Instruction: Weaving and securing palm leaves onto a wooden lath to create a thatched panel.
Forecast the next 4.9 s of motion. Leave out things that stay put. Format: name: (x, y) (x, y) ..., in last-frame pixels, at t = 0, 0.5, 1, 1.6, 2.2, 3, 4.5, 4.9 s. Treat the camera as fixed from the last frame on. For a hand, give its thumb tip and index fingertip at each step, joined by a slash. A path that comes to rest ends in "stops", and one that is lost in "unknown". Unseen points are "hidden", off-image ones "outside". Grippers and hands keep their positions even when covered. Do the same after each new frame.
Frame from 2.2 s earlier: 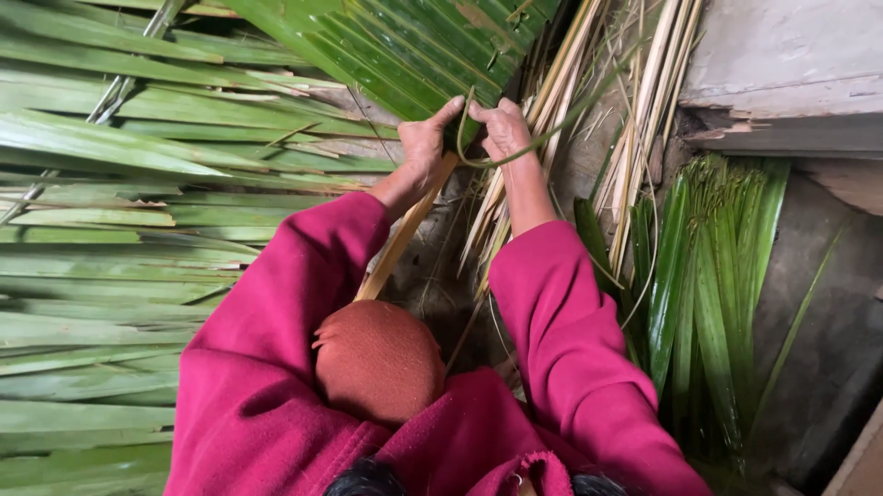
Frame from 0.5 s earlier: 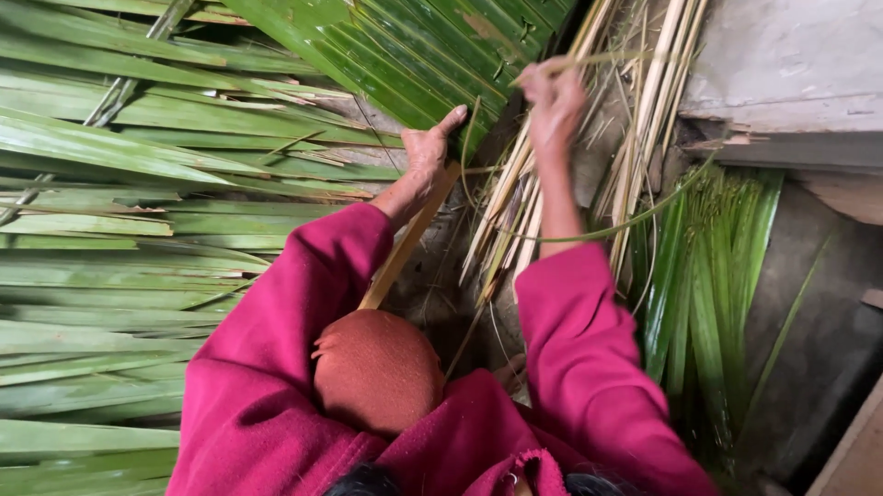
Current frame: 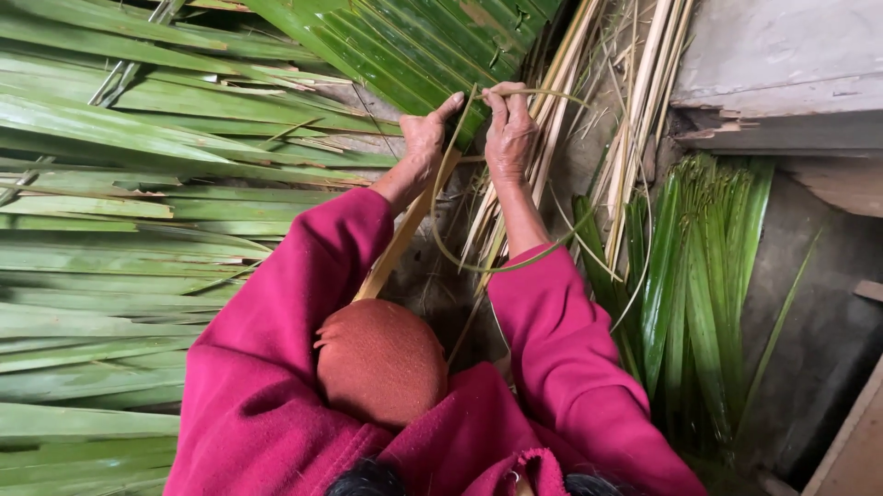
palm thatch panel on wooden lath: (421, 58) (418, 61) (423, 63) (424, 62) (427, 60) (435, 58) (431, 42) (430, 37)
thin green binding strip: (504, 267) (489, 273) (488, 278) (481, 281) (486, 288) (454, 286) (475, 120) (441, 75)
left hand: (458, 98)/(454, 115) (456, 97)/(453, 113) (459, 97)/(455, 115) (459, 96)/(457, 117) (461, 97)/(458, 113) (466, 98)/(458, 112) (459, 65)/(456, 62) (459, 69)/(457, 59)
right hand: (493, 95)/(491, 93) (488, 95)/(486, 92) (488, 97)/(489, 95) (488, 96)/(490, 94) (490, 96)/(492, 94) (489, 102)/(488, 100) (493, 179)/(484, 157) (510, 128)/(481, 97)

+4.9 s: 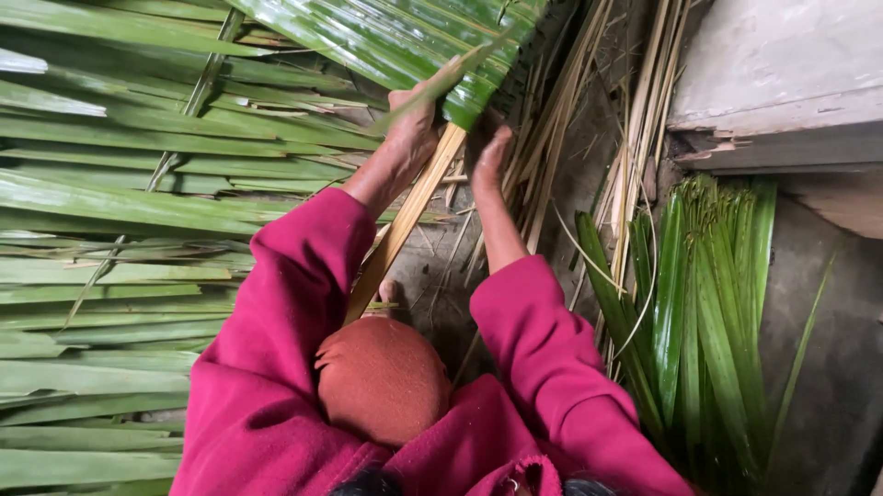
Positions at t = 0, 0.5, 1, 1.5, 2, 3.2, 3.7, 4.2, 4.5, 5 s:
palm thatch panel on wooden lath: (428, 44) (429, 53) (428, 55) (425, 59) (420, 64) (423, 63) (421, 50) (412, 41) (408, 55) (408, 55)
thin green binding strip: (441, 83) (433, 116) (433, 112) (473, 126) (490, 167) (525, 157) (513, 127) (524, 97) (506, 86) (486, 103)
left hand: (455, 73)/(455, 64) (455, 72)/(460, 86) (451, 82)/(458, 76) (450, 83)/(452, 94) (450, 90)/(447, 102) (469, 101)/(443, 99) (477, 100)/(447, 109) (466, 104)/(448, 126) (420, 120)/(404, 99) (408, 180)/(442, 149)
right hand: (510, 131)/(481, 103) (492, 111)/(469, 108) (484, 119)/(468, 97) (465, 127)/(466, 107) (460, 121)/(473, 107) (490, 164)/(485, 162) (483, 179)/(481, 172) (478, 181)/(473, 170) (471, 178)/(478, 167) (529, 166)/(540, 147)

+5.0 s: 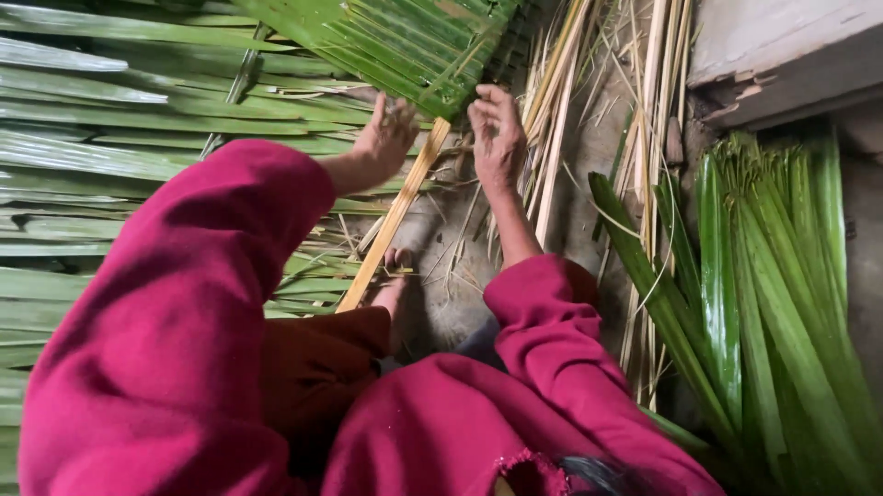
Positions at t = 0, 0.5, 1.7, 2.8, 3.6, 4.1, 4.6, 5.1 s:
palm thatch panel on wooden lath: (407, 52) (407, 52) (407, 52) (407, 88) (423, 60) (419, 44) (445, 88) (429, 94)
left hand: (389, 156)/(417, 123) (411, 188)/(400, 172) (420, 164)/(440, 128) (415, 245)/(408, 255) (409, 228)/(409, 226) (400, 245)/(406, 246) (430, 272)/(416, 272) (371, 151)/(368, 101)
right hand: (469, 108)/(481, 89) (478, 211)/(480, 201) (459, 194)/(470, 166) (431, 198)/(435, 207) (471, 247)/(456, 215) (466, 258)/(454, 219) (468, 248)/(451, 219) (457, 239)/(438, 201)

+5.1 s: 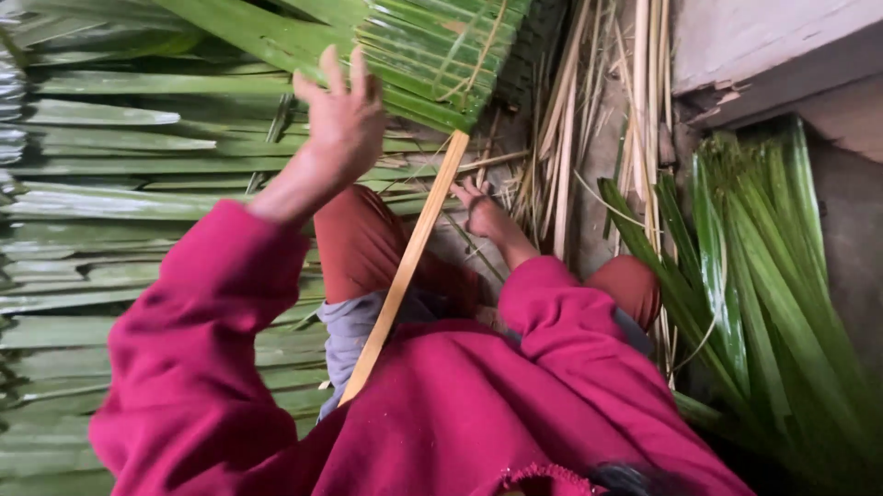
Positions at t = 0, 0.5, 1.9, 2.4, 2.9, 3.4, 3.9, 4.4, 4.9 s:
palm thatch panel on wooden lath: (425, 58) (428, 46) (419, 48) (421, 39) stops
thin green binding strip: (480, 58) (480, 58) (483, 36) (497, 33) (521, 65) outside (495, 5) outside outside
left hand: (374, 120)/(368, 71) (440, 106)/(457, 62) (440, 110)/(452, 72) (431, 108)/(457, 74) (436, 112)/(456, 72) (435, 100)/(460, 58) (430, 98)/(462, 59) (447, 106)/(465, 66) (452, 111)/(465, 70)
right hand: (473, 220)/(450, 183) (464, 223)/(441, 182) (434, 152)/(435, 134) (406, 186)/(401, 184) (549, 7)/outside outside (510, 44)/(521, 5) (453, 110)/(455, 129) (454, 116)/(452, 131)

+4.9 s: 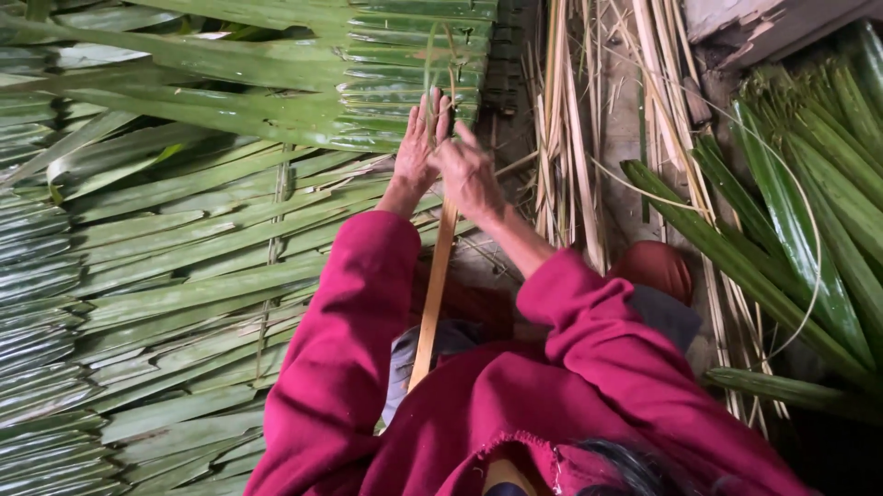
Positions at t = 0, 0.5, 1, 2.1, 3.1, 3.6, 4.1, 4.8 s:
thin green binding strip: (436, 34) (418, 46) (410, 50) (413, 61) (385, 71) (364, 95) (354, 105) (346, 116)
right hand: (442, 149)/(443, 163) (446, 162)/(439, 171) (441, 155)/(442, 169) (436, 166)/(440, 166) (433, 155)/(431, 154) (424, 177)/(421, 181) (420, 191)/(419, 192) (414, 199)/(414, 199)

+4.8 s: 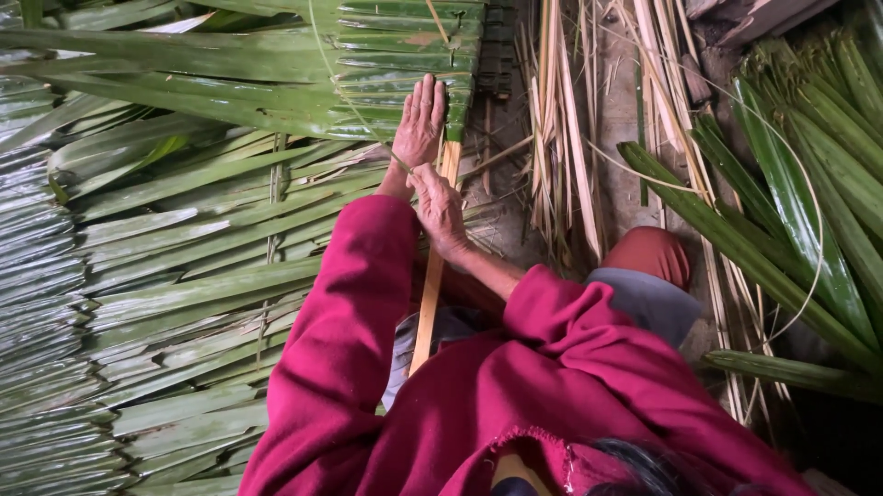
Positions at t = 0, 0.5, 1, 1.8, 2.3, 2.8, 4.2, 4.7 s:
palm thatch panel on wooden lath: (400, 66) (400, 66) (403, 56) (418, 56) (421, 49) stops
thin green binding strip: (334, 80) (398, 56) stops
long green palm leaf: (719, 245) (719, 245) (719, 245) (719, 245) (728, 215) (740, 214) (622, 191) (603, 177)
long green palm leaf: hidden hidden hidden hidden hidden hidden (721, 187) (719, 157)
left hand: (440, 117)/(439, 84) (439, 111)/(438, 75) (440, 110)/(441, 68) (414, 137)/(408, 81) (466, 157)/(456, 122) (511, 168)/(522, 151) (425, 115)/(439, 120) (435, 116)/(446, 126)
right hand: (411, 180)/(411, 180) (458, 204)/(456, 197) (452, 176)/(439, 184) (748, 219)/(749, 209) (739, 228)/(741, 212) (710, 165)/(704, 152) (735, 194)/(744, 198) (720, 150)/(733, 148)

